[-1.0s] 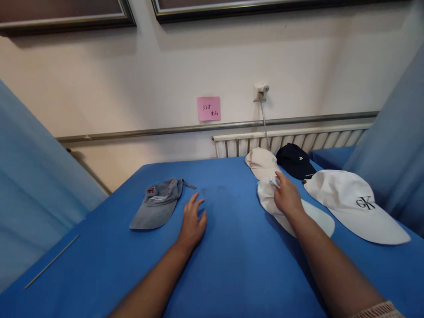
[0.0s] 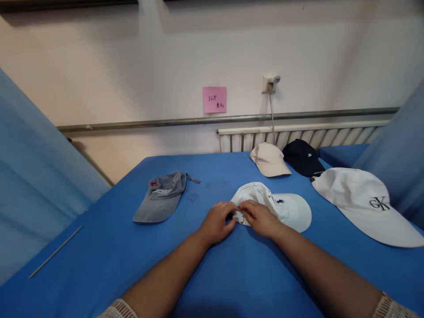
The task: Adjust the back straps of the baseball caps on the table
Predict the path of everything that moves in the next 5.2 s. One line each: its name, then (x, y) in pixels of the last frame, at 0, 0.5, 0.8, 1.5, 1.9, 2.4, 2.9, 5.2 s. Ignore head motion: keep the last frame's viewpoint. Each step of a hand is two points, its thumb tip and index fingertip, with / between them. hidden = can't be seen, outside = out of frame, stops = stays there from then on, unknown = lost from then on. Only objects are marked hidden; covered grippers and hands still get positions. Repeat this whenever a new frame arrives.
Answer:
pale blue baseball cap with small dark logo: (269, 206) (269, 206) (268, 205) (268, 205) (269, 206) (263, 211) (243, 219) (162, 194)
left hand: (236, 220)/(241, 212) (236, 215)/(234, 214) (227, 202)/(229, 204) (234, 216)/(232, 207) (228, 212)/(232, 211) (205, 207)/(214, 205) (202, 201)/(207, 197) (130, 207)/(122, 198)
right hand: (245, 213)/(239, 213) (241, 220)/(237, 213) (240, 220)/(235, 211) (235, 221)/(233, 215) (238, 220)/(236, 217) (278, 186)/(283, 187) (274, 190)/(272, 183) (268, 187)/(273, 182)

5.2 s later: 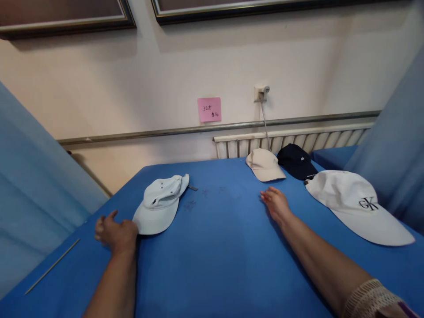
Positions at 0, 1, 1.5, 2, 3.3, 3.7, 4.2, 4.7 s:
beige baseball cap: (264, 164) (241, 197) (245, 198) (250, 197) stops
left hand: (128, 218)/(120, 210) (215, 200)/(217, 197) (222, 205)/(226, 201) (227, 212)/(225, 215) (232, 219)/(228, 221) (229, 214)/(229, 213) (228, 215)/(228, 214) (212, 213)/(217, 208)
right hand: (263, 192)/(267, 187) (273, 191)/(272, 189) (229, 229)/(223, 212) (236, 219)/(231, 216) (239, 222)/(228, 213) (238, 218)/(232, 218) (238, 216)/(231, 215) (245, 210)/(240, 211)

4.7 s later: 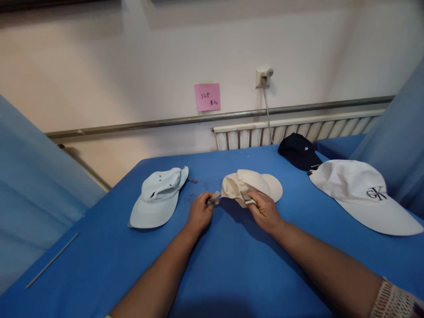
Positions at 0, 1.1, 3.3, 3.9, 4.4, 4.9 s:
beige baseball cap: (252, 187) hidden (156, 190) stops
white CK baseball cap: (362, 193) (362, 193) hidden (294, 191) (242, 195) (245, 191)
left hand: (212, 205)/(218, 200) (198, 194)/(198, 190) (221, 215)/(227, 210) (219, 214)/(224, 203) (219, 215)/(227, 206) (220, 211)/(222, 208)

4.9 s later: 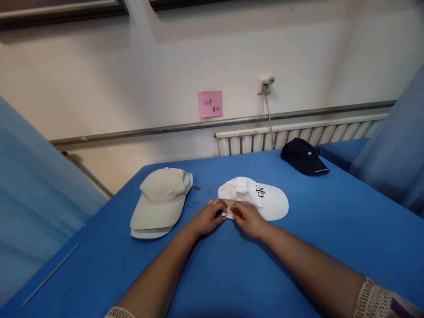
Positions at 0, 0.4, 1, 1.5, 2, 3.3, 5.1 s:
white CK baseball cap: (252, 197) (252, 197) (253, 199) (252, 199) (254, 198) hidden (159, 191)
left hand: (226, 218)/(228, 215) (222, 208)/(224, 212) (226, 209)/(230, 212) (215, 222)/(223, 218) (227, 222)/(228, 222) (201, 202)/(202, 198) (240, 215)/(241, 212)
right hand: (236, 216)/(231, 213) (233, 219)/(231, 213) (230, 226)/(226, 208) stops

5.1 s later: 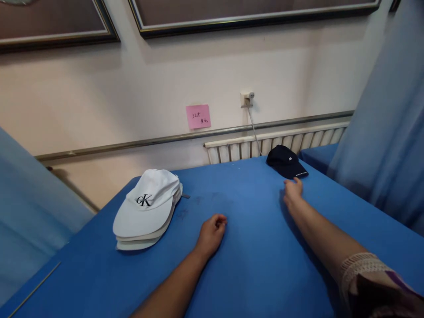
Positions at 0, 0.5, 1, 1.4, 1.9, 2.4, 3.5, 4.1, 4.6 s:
navy baseball cap: (286, 162) (273, 161) (233, 209) (236, 204) stops
left hand: (225, 222)/(226, 219) (227, 219)/(226, 215) (212, 215)/(209, 210) (207, 215)/(208, 213) (226, 223)/(228, 216) (220, 222)/(222, 216) (220, 226)/(220, 230) (230, 238)/(231, 234) (231, 234)/(231, 234)
right hand: (278, 177)/(281, 171) (285, 177)/(287, 173) (265, 193)/(265, 188) (227, 223)/(221, 211) (239, 219)/(229, 213) (237, 219)/(229, 215) (226, 233)/(226, 227) (233, 238)/(235, 230) (228, 231)/(231, 233)

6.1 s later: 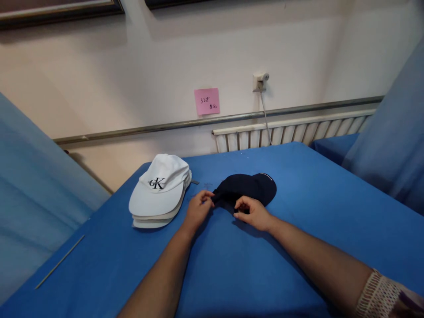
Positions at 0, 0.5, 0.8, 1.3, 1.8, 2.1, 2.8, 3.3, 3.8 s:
navy baseball cap: (245, 191) (242, 197) (239, 200) (247, 171) (223, 177) (167, 144) (153, 181) stops
left hand: (213, 201)/(214, 197) (226, 206)/(222, 202) (223, 202)/(216, 189) (204, 194)/(202, 191) (219, 193)/(218, 190) (155, 172)/(155, 172) (127, 208)/(125, 208) (198, 215)/(196, 220) (246, 205)/(246, 207)
right hand: (235, 215)/(236, 210) (264, 178)/(267, 176) (259, 181)/(256, 190) (273, 178)/(272, 174) (235, 207)/(229, 210) (232, 215)/(229, 216) (232, 218)/(230, 218) (234, 214)/(234, 211) (244, 205)/(240, 204)

